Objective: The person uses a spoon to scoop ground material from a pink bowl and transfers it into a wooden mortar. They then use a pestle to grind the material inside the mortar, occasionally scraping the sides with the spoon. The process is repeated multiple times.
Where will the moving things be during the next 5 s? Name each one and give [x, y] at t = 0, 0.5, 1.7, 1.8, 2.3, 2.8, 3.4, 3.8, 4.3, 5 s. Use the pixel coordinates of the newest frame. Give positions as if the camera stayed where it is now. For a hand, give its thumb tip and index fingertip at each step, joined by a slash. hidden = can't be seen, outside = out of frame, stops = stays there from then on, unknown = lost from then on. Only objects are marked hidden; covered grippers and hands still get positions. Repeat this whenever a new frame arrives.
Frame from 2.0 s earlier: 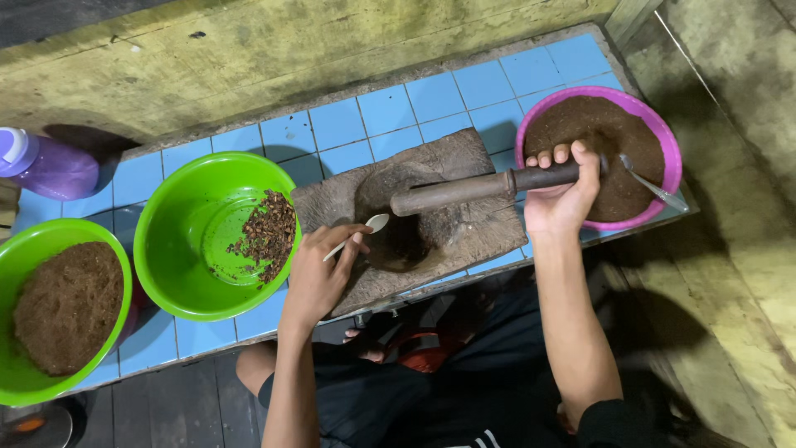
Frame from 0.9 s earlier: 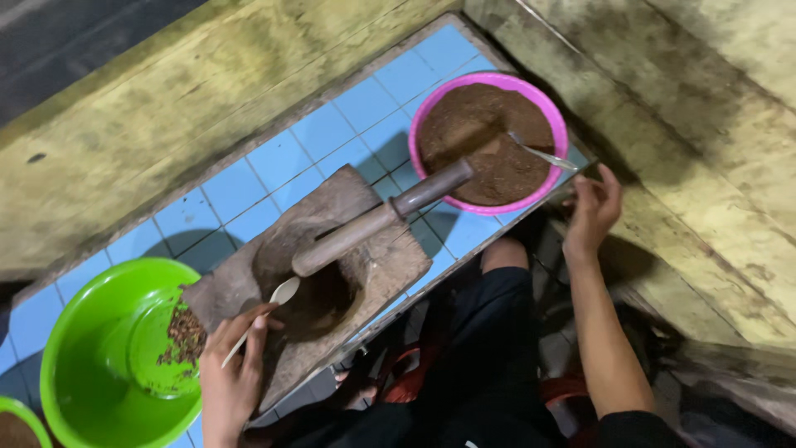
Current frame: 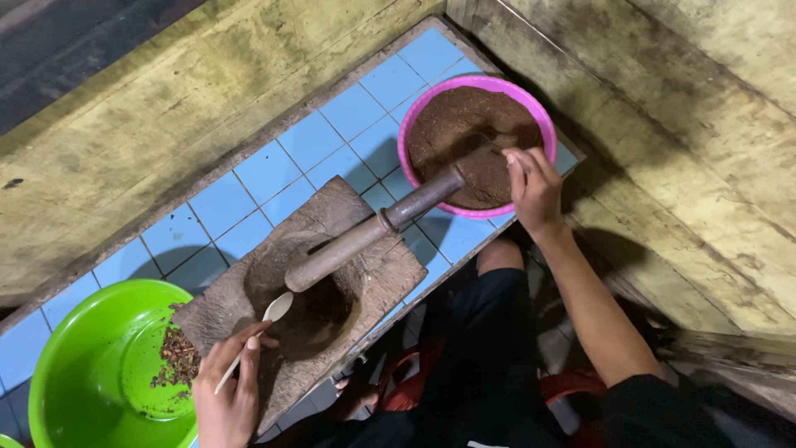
metal spoon: [500, 149] [481, 161] [516, 129] [542, 118] [515, 131] [537, 132] [507, 137] [494, 159] [501, 150] [535, 105]
right hand: [512, 157]/[506, 149] [499, 166]/[492, 163] [556, 130]/[541, 140] [576, 122]/[564, 119] [544, 127]/[528, 129] [563, 128]/[558, 131] [530, 128]/[520, 132] [522, 162]/[513, 161] [515, 158]/[509, 154] [556, 104]/[552, 108]

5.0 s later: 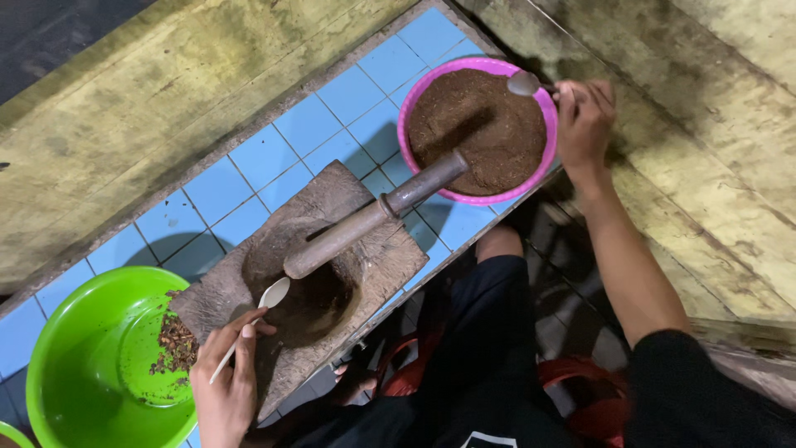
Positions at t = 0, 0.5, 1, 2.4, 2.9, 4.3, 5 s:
metal spoon: [540, 86] [507, 94] [486, 114] [506, 82] [498, 89] [550, 105] [512, 125]
right hand: [562, 84]/[557, 89] [534, 92]/[522, 94] [513, 111]/[504, 114] [538, 85]/[528, 88] [521, 83]/[511, 89] [574, 104]/[569, 113] [543, 131]/[529, 135]

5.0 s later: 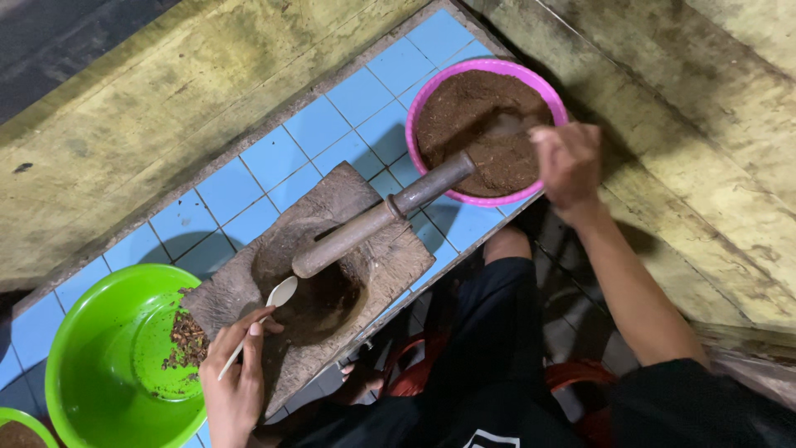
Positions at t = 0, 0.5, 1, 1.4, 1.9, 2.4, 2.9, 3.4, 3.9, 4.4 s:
metal spoon: [520, 128] [492, 172] [505, 141] [569, 123] [535, 134] [565, 130] [566, 147] [543, 147] [539, 120] [541, 98]
right hand: [551, 135]/[537, 138] [502, 185]/[497, 179] [514, 157]/[507, 154] [584, 119]/[581, 121] [558, 126]/[543, 133] [585, 101]/[584, 122] [589, 101]/[576, 129] [566, 123]/[545, 142] [559, 102]/[540, 116] [556, 106]/[554, 110]

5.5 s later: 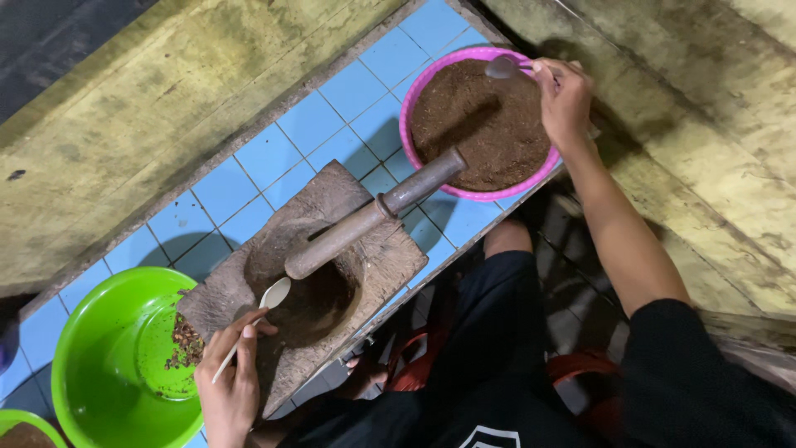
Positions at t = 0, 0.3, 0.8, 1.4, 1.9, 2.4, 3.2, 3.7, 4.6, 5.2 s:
metal spoon: [517, 67] [511, 86] [503, 98] [488, 119] [541, 71] [491, 116] [501, 92] [500, 98] [508, 100] [499, 94]
right hand: [536, 62]/[532, 61] [532, 75]/[518, 79] [525, 98]/[521, 97] [494, 127]/[496, 121] [555, 74]/[555, 77] [505, 119]/[500, 116] [518, 88]/[509, 86] [519, 112]/[518, 104] [520, 108]/[518, 103] [514, 102]/[510, 102]

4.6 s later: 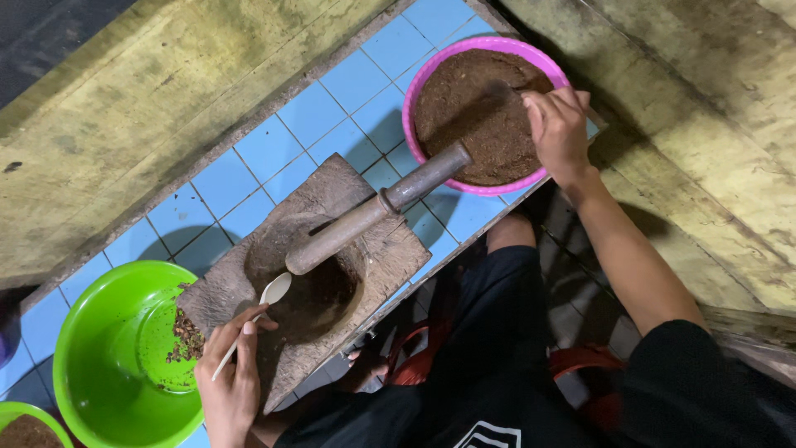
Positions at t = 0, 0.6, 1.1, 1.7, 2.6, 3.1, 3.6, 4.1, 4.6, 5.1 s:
metal spoon: [512, 92] [504, 86] [495, 143] [507, 125] [535, 105] [524, 127] [527, 128] [572, 119] [517, 150] [515, 163]
right hand: [525, 100]/[524, 96] [520, 94]/[515, 94] [522, 140]/[513, 143] [518, 139]/[515, 133] [555, 122]/[543, 122] [552, 141]/[541, 140] [542, 143]/[540, 138] [590, 120]/[585, 123] [534, 161]/[528, 157] [532, 178]/[527, 176]

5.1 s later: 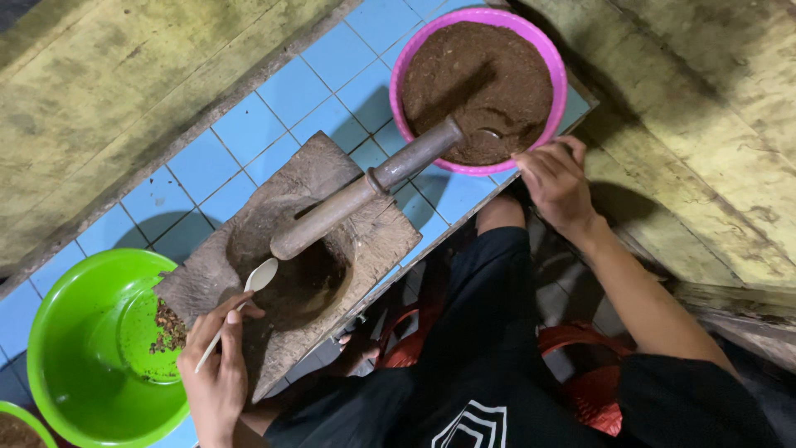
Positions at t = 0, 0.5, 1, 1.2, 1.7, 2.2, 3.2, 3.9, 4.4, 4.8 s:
metal spoon: [504, 143] [553, 99] [541, 107] [513, 126] [532, 118] [513, 106] [518, 67] [502, 51] [469, 109] [500, 85]
right hand: [521, 159]/[516, 156] [577, 109]/[569, 116] [559, 101]/[545, 118] [520, 124]/[521, 125] [556, 127]/[548, 128] [535, 113]/[529, 111] [538, 77]/[527, 72] [511, 63]/[509, 56] [491, 116]/[484, 112] [521, 92]/[517, 88]

